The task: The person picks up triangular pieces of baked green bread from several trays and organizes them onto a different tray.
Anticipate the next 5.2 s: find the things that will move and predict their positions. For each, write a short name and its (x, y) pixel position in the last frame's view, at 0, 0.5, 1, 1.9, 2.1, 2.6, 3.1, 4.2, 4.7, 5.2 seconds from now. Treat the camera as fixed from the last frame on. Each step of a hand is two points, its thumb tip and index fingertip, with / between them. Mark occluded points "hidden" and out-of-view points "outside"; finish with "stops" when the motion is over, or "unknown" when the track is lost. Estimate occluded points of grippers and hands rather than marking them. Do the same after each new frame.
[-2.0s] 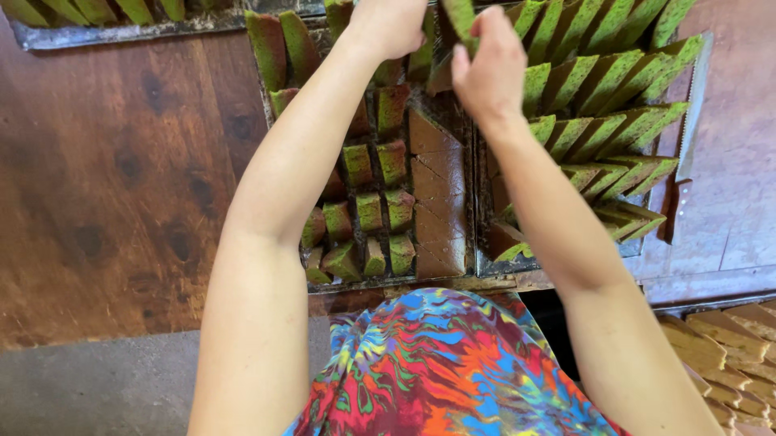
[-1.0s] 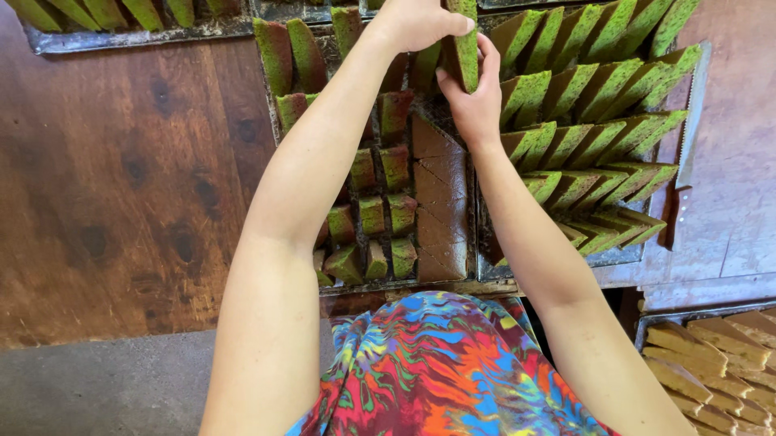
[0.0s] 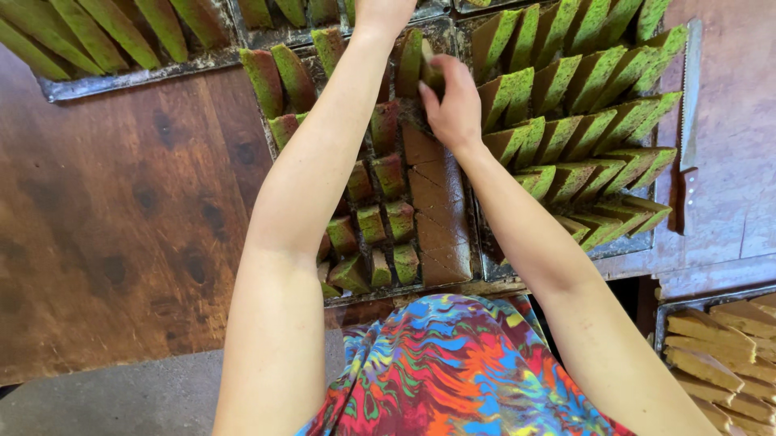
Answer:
triangular green bread piece: (452, 46) (435, 62) stops
triangular green bread piece: (430, 67) (459, 160) (479, 136) (480, 142) (480, 140) (497, 132) (477, 99) (409, 116) (412, 115) (415, 113)
triangular green bread piece: (418, 145) (418, 145) (418, 145) (444, 144) (444, 144) (428, 134) (443, 111) stops
triangular green bread piece: hidden hidden hidden hidden hidden (440, 161) (440, 161) (436, 167) (500, 153) (480, 196)
triangular green bread piece: hidden hidden hidden hidden hidden (424, 184) (424, 184) (424, 184) (424, 184) (449, 184)
left hand: (459, 3)/outside (439, 45)/(434, 19) unknown
right hand: (424, 85)/(437, 59) (464, 169)/(476, 144) (488, 150)/(511, 133) (503, 152)/(500, 143) (502, 150)/(500, 141) (518, 145)/(522, 135) (488, 105)/(496, 89) (432, 156)/(447, 147) (501, 156)/(523, 149) (506, 195)/(500, 185)

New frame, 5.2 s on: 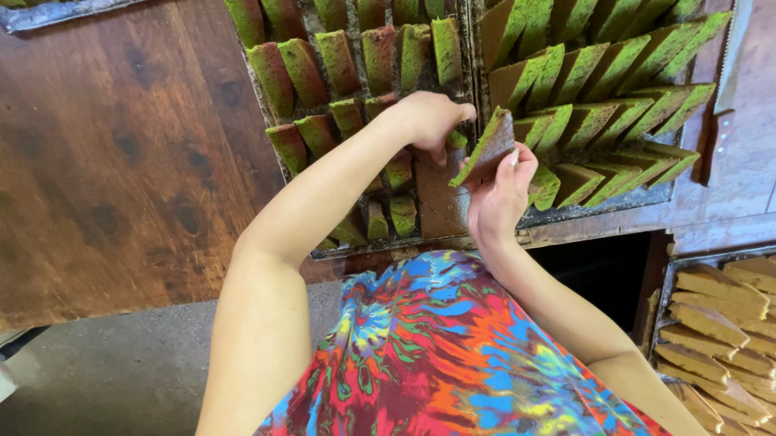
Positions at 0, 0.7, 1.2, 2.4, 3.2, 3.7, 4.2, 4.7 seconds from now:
triangular green bread piece: (487, 149) (496, 113) (422, 123) (424, 88) stops
triangular green bread piece: (455, 139) (458, 100) stops
triangular green bread piece: hidden (448, 163) (450, 161) (532, 133) (512, 134) (438, 139) (427, 144) (431, 148)
triangular green bread piece: hidden (431, 182) (431, 182) (455, 178) (456, 134) (466, 142) (457, 138) (491, 127)
left hand: (437, 165)/(466, 121) (470, 143)/(480, 57) (418, 126)/(417, 100) (440, 199)/(460, 160) (464, 161)/(456, 112) (447, 152)/(448, 109) (431, 154)/(431, 129) (429, 155)/(427, 126)
right hand: (518, 151)/(511, 141) (543, 96)/(511, 90) (449, 161)/(465, 144) (534, 137)/(572, 127) (549, 124)/(548, 117) (469, 157)/(492, 150) (444, 153)/(466, 119) (459, 196)/(472, 180)

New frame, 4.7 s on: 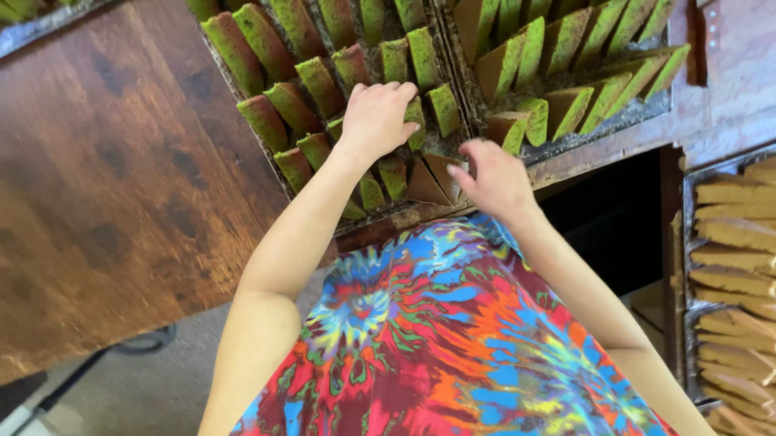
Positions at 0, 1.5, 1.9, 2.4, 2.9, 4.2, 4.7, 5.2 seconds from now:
triangular green bread piece: (415, 122) (451, 91) (451, 91) (451, 91) (451, 91) hidden hidden hidden
triangular green bread piece: (444, 173) (586, 130) (578, 150) (482, 157) (475, 151) hidden hidden hidden
triangular green bread piece: (422, 185) (483, 131) (484, 133) (486, 136) (478, 136) hidden hidden hidden
left hand: (415, 130)/(408, 99) (487, 135)/(476, 112) (494, 165)/(503, 91) (445, 157)/(447, 132) (446, 143)/(443, 121) (273, 245)/(247, 212) (207, 246)/(181, 218) outside
right hand: (451, 170)/(464, 150) (559, 123)/(561, 116) (531, 133)/(513, 128) (472, 148)/(485, 119) (466, 150)/(480, 111) (445, 279)/(446, 272) (418, 320)/(424, 307) (400, 350)/(409, 347)

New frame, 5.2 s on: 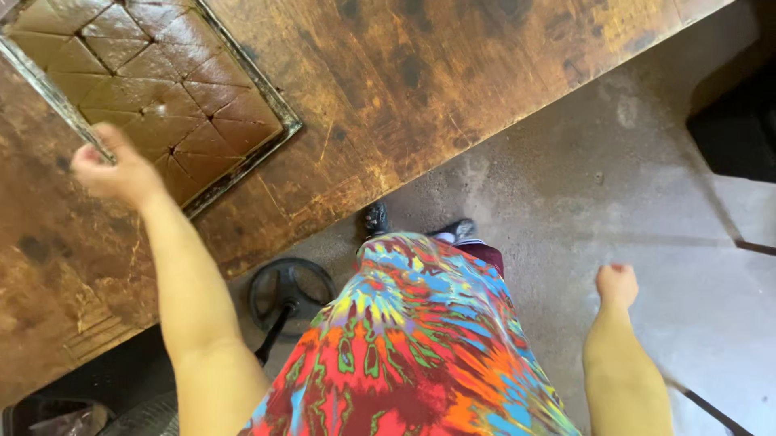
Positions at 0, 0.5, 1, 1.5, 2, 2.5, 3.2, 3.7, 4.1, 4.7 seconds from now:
metal tray of brown-topped sliced bread: (152, 91) (152, 91) (153, 59) (173, 42) (404, 30) (482, 39) outside outside outside outside
left hand: (102, 121)/(88, 139) (102, 180)/(107, 181) (110, 148)/(127, 153) (127, 141)/(138, 142) (311, 111)/(316, 112) (399, 112)/(392, 111) (430, 66)/(423, 73) (450, 49)/(445, 57) (452, 30)/(445, 39) outside
right hand: (607, 259)/(615, 258) (373, 119)/(367, 102) (311, 93)/(311, 84) (321, 117)/(323, 110) (490, 138)/(490, 133) (555, 142)/(552, 145) (614, 87)/(604, 106) (634, 22)/(635, 40) (646, 24)/(645, 27) outside

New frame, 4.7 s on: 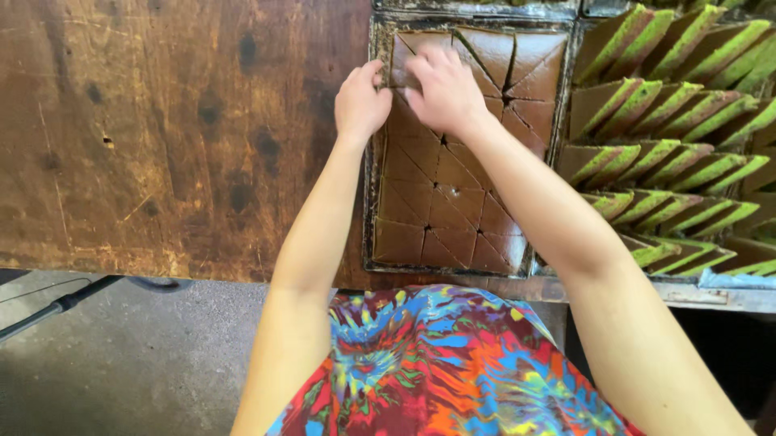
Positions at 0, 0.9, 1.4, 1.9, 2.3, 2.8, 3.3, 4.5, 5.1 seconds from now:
triangular green bread piece: (404, 70) (396, 67) (380, 45) (407, 29) (414, 31) stops
triangular green bread piece: (427, 45) (433, 30) (428, 41) (431, 37) (438, 29) stops
triangular green bread piece: (408, 115) (408, 115) (408, 115) (408, 115) (408, 115) (411, 110) (379, 87) (412, 72) (412, 72)
triangular green bread piece: (431, 101) (431, 101) (431, 101) (431, 101) (438, 99) (446, 97) (428, 95) (437, 71) (437, 71)
triangular green bread piece: (406, 160) (406, 160) (406, 160) (406, 160) (406, 160) (406, 160) (406, 160) (406, 143) (390, 130)
triangular green bread piece: (428, 145) (428, 145) (428, 145) (428, 145) (428, 145) (428, 145) (428, 145) (418, 128) (445, 128)
left hand: (382, 89)/(379, 62) (378, 74)/(369, 72) (399, 65)/(377, 20) (403, 62)/outside (399, 111)/(397, 88) (412, 112)/(400, 87) (396, 108)/(382, 69) (410, 152)/(393, 128) (385, 145)/(374, 144)
right hand: (411, 93)/(411, 64) (433, 32)/(431, 4) (428, 39)/(431, 9) (428, 42)/outside (407, 101)/(417, 83) (443, 93)/(437, 71) (435, 97)/(433, 66) (418, 143)/(421, 117) (453, 129)/(451, 103)

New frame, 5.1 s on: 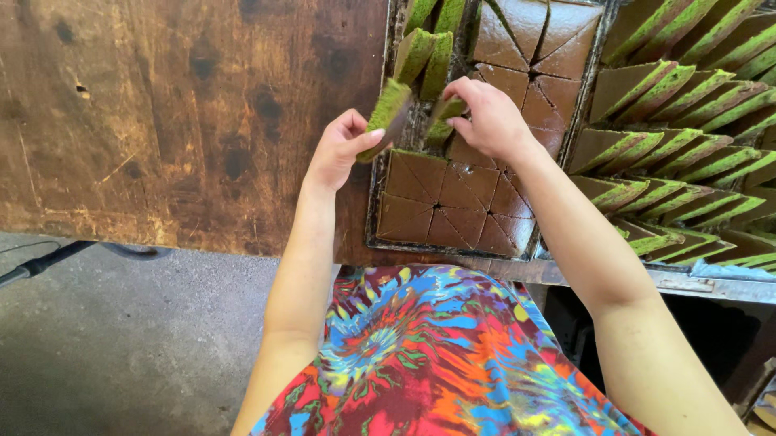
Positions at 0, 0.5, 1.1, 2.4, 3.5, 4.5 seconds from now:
triangular green bread piece: (386, 119) (408, 111) (420, 93) stops
triangular green bread piece: (444, 120) (434, 116) (441, 94) stops
triangular green bread piece: (404, 183) (404, 183) (404, 183) (404, 149) (423, 131) (423, 131)
triangular green bread piece: (428, 171) (428, 171) (426, 154) (436, 154) (447, 132) (447, 132)
triangular green bread piece: (396, 211) (396, 211) (396, 211) (396, 211) (581, 166) (533, 172)
triangular green bread piece: (415, 226) (415, 226) (415, 226) (415, 226) (415, 226) (487, 190)
left hand: (378, 133)/(366, 131) (407, 129)/(406, 97) (378, 150)/(382, 139) (406, 167)/(399, 131) (407, 158)/(400, 121) (401, 188)/(420, 181)
right hand: (450, 120)/(450, 93) (437, 123)/(436, 96) (417, 149)/(424, 135) (446, 166)/(449, 139) (534, 158)/(537, 150) (458, 174)/(467, 154)

